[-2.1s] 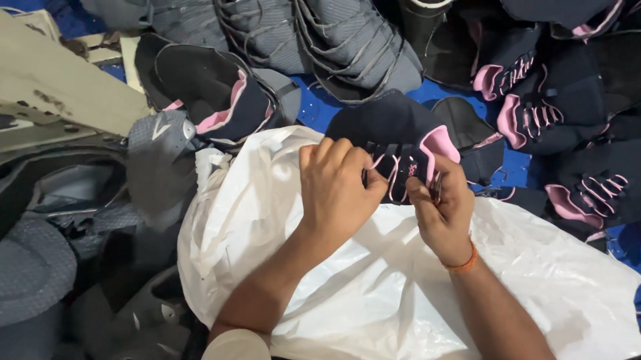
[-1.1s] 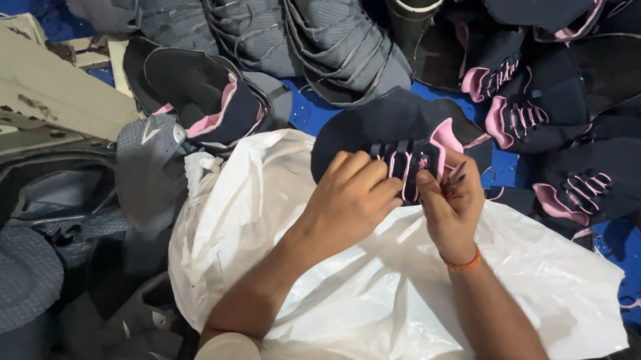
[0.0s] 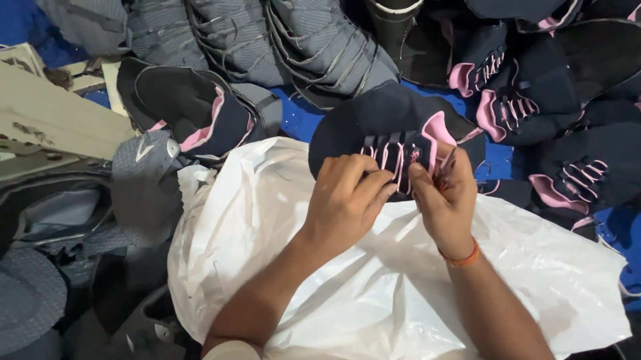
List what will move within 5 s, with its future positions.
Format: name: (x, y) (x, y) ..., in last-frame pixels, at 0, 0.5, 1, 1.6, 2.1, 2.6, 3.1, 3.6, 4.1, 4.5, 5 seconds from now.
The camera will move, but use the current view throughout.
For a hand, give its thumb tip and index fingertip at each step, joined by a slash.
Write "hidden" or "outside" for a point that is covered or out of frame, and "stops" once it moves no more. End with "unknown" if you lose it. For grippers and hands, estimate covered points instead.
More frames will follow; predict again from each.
navy shoe upper with pink laces: (383, 138) (369, 147) (366, 153) (363, 168) (371, 156) (368, 145) (376, 145) (376, 142) (376, 142) (369, 138) (371, 141)
small metal thread snips: (444, 170) (428, 183) (402, 195) (410, 186) (431, 178) (432, 181) hidden hidden hidden hidden hidden
left hand: (393, 191)/(391, 176) (381, 186)/(377, 179) (363, 171)/(357, 172) (361, 162)/(359, 154) (363, 173)/(352, 163) (372, 181)/(365, 182) (358, 169)/(348, 163) (351, 164)/(344, 159) (348, 159)/(339, 165) (381, 178)/(367, 172) (364, 166)/(357, 160)
right hand: (413, 167)/(422, 151) (402, 176)/(410, 158) (388, 185)/(392, 162) (390, 181)/(397, 165) (406, 174)/(412, 156) (407, 175)/(417, 157) (418, 176)/(432, 156) (416, 178)/(430, 160) (414, 181)/(428, 164) (416, 178)/(431, 160) (406, 179)/(419, 163)

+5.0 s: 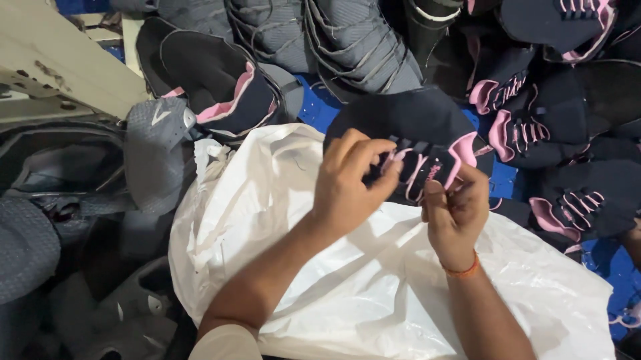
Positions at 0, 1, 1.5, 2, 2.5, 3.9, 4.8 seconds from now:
navy shoe upper with pink laces: (403, 140) (395, 139) (410, 143) (426, 123) (414, 158) (423, 158) (408, 155)
small metal thread snips: hidden hidden hidden (492, 173) (479, 171) (516, 178) (448, 221)
left hand: (395, 164)/(390, 157) (410, 171)/(402, 159) (393, 143)/(367, 104) (387, 174)/(385, 159) (388, 189)/(390, 167) (395, 209)/(392, 173) (385, 187)/(388, 162)
right hand: (430, 183)/(446, 169) (430, 180)/(444, 164) (438, 177)/(448, 161) (468, 165)/(473, 160) (462, 177)/(471, 149) (467, 175)/(485, 163) (425, 199)/(434, 188)

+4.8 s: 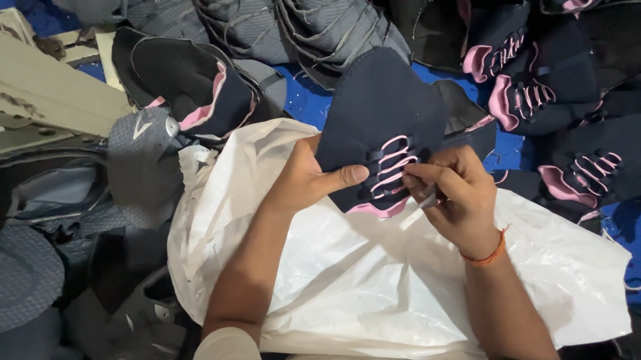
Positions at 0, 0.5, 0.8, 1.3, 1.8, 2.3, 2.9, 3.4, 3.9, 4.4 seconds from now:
navy shoe upper with pink laces: (383, 135) (382, 134) (383, 138) (380, 141) (379, 154) (380, 159) (382, 165) (376, 172) (381, 175) (383, 178)
small metal thread snips: (431, 198) (451, 205) (438, 205) (435, 220) (426, 202) (419, 210) (430, 212) (422, 200) (421, 202) (413, 186)
left hand: (362, 171)/(364, 146) (359, 172)/(362, 153) (360, 173)/(363, 152) (357, 176)/(361, 151) (362, 180)/(368, 155) (362, 184)/(370, 156) (366, 188)/(369, 167) (363, 195)/(366, 173) (374, 200)/(380, 175) (374, 198)/(382, 169)
right hand: (407, 178)/(413, 166) (414, 182)/(428, 176) (411, 187)/(421, 164) (413, 205)/(408, 192) (411, 192)/(417, 180) (410, 202)/(402, 183) (399, 209)/(410, 184) (403, 199)/(409, 175) (407, 186)/(410, 173) (415, 183)/(418, 168)

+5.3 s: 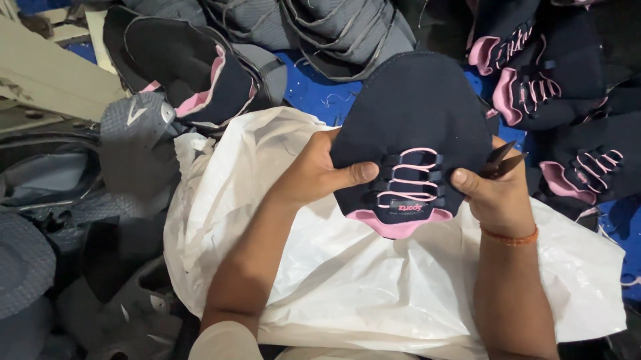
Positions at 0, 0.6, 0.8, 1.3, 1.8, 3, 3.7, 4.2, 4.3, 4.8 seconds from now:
navy shoe upper with pink laces: (411, 142) (406, 142) (402, 142) (407, 141) (378, 128) outside stops
navy shoe upper with pink laces: (503, 38) (503, 38) (503, 38) (503, 38) (503, 38) (503, 38) (511, 28) (431, 122) (434, 128) (446, 122)
small metal thread snips: (503, 162) (500, 158) (501, 158) (501, 157) hidden (614, 91) hidden hidden hidden hidden
left hand: (375, 172)/(382, 144) (374, 168)/(381, 144) (374, 167)/(381, 144) (373, 165)/(378, 142) (360, 139)/(364, 112) (535, 3)/outside (483, 27)/outside (377, 143)/(377, 139) (379, 154)/(383, 146) (387, 147)/(367, 108)
right hand: (451, 175)/(455, 149) (456, 166)/(458, 141) (454, 167)/(455, 139) (452, 169)/(453, 141) (450, 144)/(454, 124) (619, 77)/(594, 63) (567, 78)/(557, 79) (476, 145)/(479, 95) (484, 155)/(487, 100) (492, 145)/(498, 102)

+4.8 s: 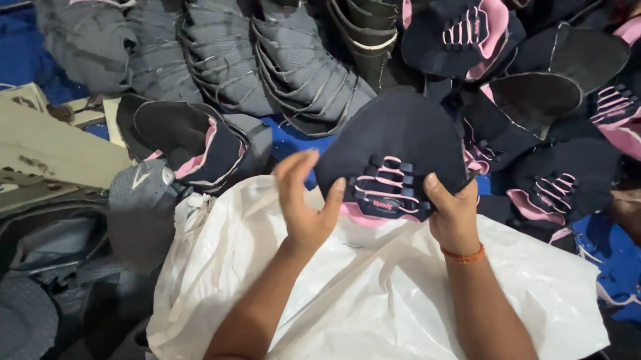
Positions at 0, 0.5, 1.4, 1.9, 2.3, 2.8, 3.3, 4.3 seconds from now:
navy shoe upper with pink laces: (395, 162) (390, 156) (391, 177) (390, 178) (387, 177) (387, 165) (375, 172) (346, 179)
small metal thread snips: hidden (463, 187) (471, 178) (469, 181) (463, 181) (468, 180) (448, 173) hidden
left hand: (345, 184)/(325, 155) (379, 203)/(376, 197) (352, 210)/(357, 190) (298, 163)/(302, 168) (324, 176)/(321, 159) (275, 151)/(275, 150) (335, 198)/(338, 171) (297, 158)/(296, 165)
right hand: (429, 176)/(432, 144) (422, 180)/(424, 156) (439, 174)/(431, 150) (438, 176)/(437, 147) (431, 181)/(433, 152) (426, 178)/(429, 146) (426, 170)/(421, 161) (409, 168)/(414, 161)

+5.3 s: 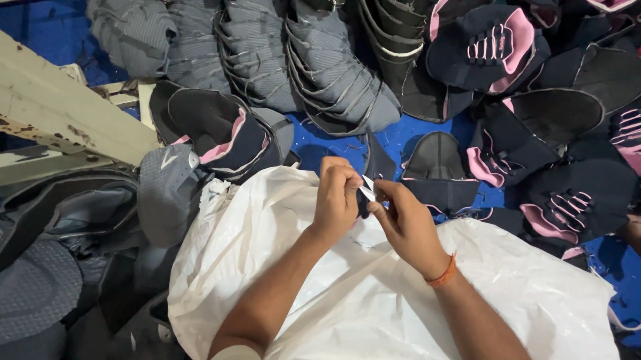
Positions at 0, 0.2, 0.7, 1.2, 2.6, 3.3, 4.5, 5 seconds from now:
navy shoe upper with pink laces: (373, 175) (373, 170) (356, 164) (410, 147) (398, 138) (380, 141) (375, 142) (379, 147)
small metal thread snips: (369, 190) (371, 191) (418, 179) hidden (461, 180) hidden (389, 198) (388, 200)
left hand: (360, 175)/(354, 176) (361, 176)/(355, 176) (292, 147)/(286, 148) (372, 189)/(363, 165) (371, 190)/(373, 183) (377, 186)/(375, 169) (364, 192)/(360, 180) (366, 195)/(364, 182)
right hand: (370, 207)/(378, 185) (373, 201)/(375, 187) (402, 185)/(414, 173) (423, 182)/(428, 188) (433, 180)/(438, 170) (438, 188)/(442, 172) (390, 210)/(395, 186) (393, 211)/(397, 189)

